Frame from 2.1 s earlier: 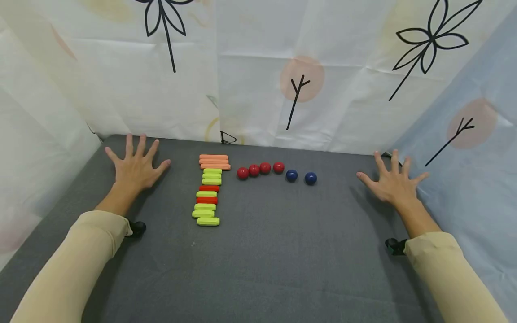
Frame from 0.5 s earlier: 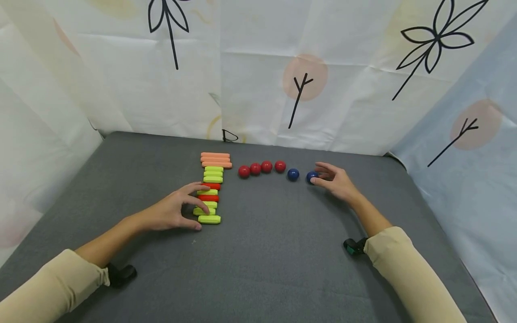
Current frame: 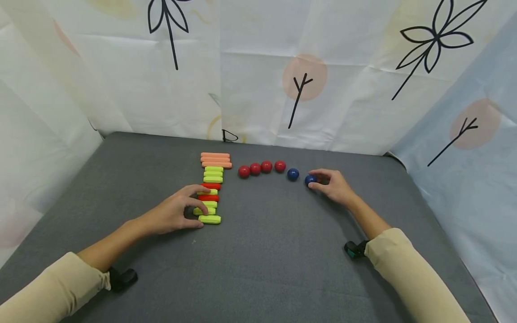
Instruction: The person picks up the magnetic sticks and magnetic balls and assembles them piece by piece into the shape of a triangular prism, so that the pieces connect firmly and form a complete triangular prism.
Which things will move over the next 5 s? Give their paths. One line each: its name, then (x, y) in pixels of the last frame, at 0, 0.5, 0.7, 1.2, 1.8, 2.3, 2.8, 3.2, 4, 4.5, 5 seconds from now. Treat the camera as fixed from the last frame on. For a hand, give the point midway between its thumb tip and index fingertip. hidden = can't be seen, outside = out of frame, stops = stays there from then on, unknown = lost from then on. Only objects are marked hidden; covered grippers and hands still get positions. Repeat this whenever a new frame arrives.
blue magnetic ball: (310, 180) (304, 201) (299, 204) (291, 209) (289, 210) (289, 210) (289, 210) (289, 209) (289, 212) (292, 217) (292, 220)
yellow-green magnetic stick: (210, 219) (224, 209) (238, 205) (267, 207) (273, 209) (273, 208) (273, 208) (273, 208) (273, 207) (279, 206) (281, 206)
red magnetic ball: (244, 171) (244, 171) (244, 171) (244, 171) (244, 171) (245, 171) (248, 185) (252, 202) (257, 203) (266, 196) (271, 193)
left hand: (202, 223) (217, 212) (231, 207) (262, 208) (265, 198) (248, 167) (250, 181) (254, 197) (248, 198) (204, 209) (206, 215)
right hand: (309, 180) (303, 201) (298, 205) (289, 210) (287, 211) (287, 210) (287, 210) (286, 210) (287, 211) (291, 218) (291, 220)

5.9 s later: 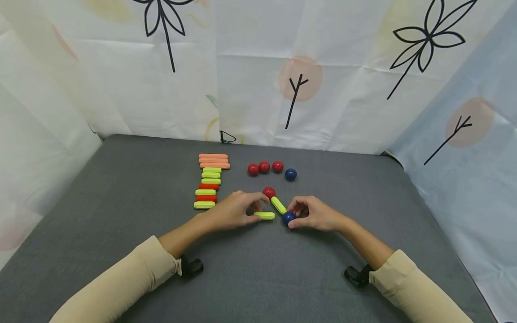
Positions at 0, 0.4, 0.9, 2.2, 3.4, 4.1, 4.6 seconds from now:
red magnetic ball: (253, 170) (253, 170) (253, 170) (251, 175) (255, 216) stops
yellow-green magnetic stick: (204, 205) (204, 205) (204, 205) (204, 205) hidden (204, 206) (218, 206)
left hand: (263, 213) (271, 216) (263, 191) (252, 171) (237, 204) (196, 206) (218, 207)

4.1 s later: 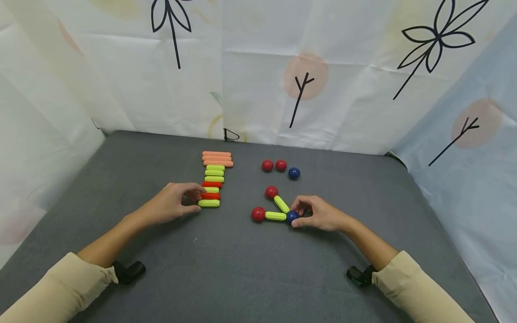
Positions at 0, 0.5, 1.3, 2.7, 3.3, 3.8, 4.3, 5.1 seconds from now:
yellow-green magnetic stick: (209, 204) (223, 205) (263, 196) (266, 205) stops
red magnetic stick: (211, 196) (211, 196) (211, 196) (211, 196) (211, 196) (210, 197) (210, 198) (249, 186)
left hand: (200, 204) (222, 205) (260, 194) (264, 216) (260, 210) (223, 192) (208, 199) (249, 190)

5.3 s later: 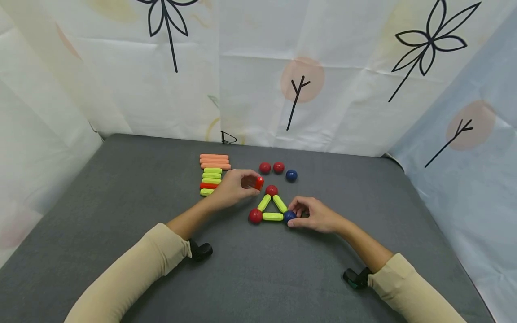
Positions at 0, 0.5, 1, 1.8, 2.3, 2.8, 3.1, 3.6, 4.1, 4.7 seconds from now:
red magnetic stick: (259, 184) (273, 182) stops
yellow-green magnetic stick: (207, 192) (207, 192) (209, 194) (211, 197) (243, 199) (256, 207) stops
blue magnetic ball: (292, 176) (292, 176) (292, 176) (292, 176) (292, 176) (292, 176) (292, 176) (292, 176) (290, 171) (276, 174)
left hand: (259, 187) (274, 185) (253, 182) (212, 197) (242, 196) (257, 206) (255, 215) stops

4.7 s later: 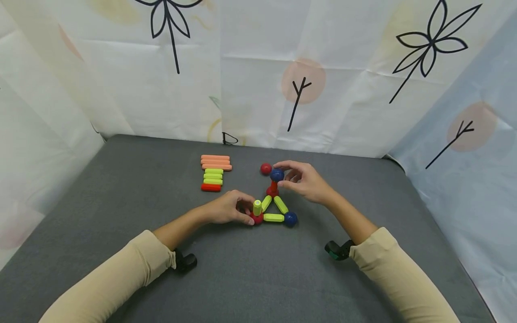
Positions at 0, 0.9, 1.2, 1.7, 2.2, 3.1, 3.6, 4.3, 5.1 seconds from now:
red magnetic ball: (279, 168) (279, 168) (280, 166) (282, 166) (283, 163) (260, 198) stops
long peach magnetic stick: (217, 167) (217, 167) (217, 167) (217, 167) (217, 167) (217, 167) (217, 167) (211, 166) (204, 166)
left hand: (256, 218) (256, 218) (256, 218) (256, 218) (256, 218) (256, 218) (256, 217) (231, 175) (198, 166)
right hand: (276, 176) (281, 166) (281, 168) (282, 166) (285, 164) (263, 200) (285, 212) stops

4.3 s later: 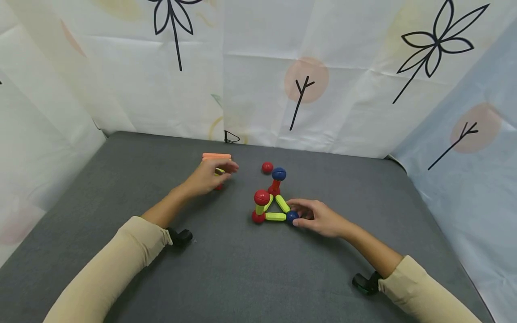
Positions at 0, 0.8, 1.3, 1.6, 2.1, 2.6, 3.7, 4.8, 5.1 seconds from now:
long peach magnetic stick: (212, 164) (206, 164) (200, 165) (209, 157) (255, 182) (267, 187) (271, 194) stops
red magnetic stick: (219, 188) (219, 188) (219, 188) (219, 188) (219, 188) (219, 188) (217, 187) (268, 183) (272, 186)
left hand: (233, 174) (199, 164) (195, 164) (208, 158) (253, 183) (264, 189) (216, 181) (263, 174) (268, 177)

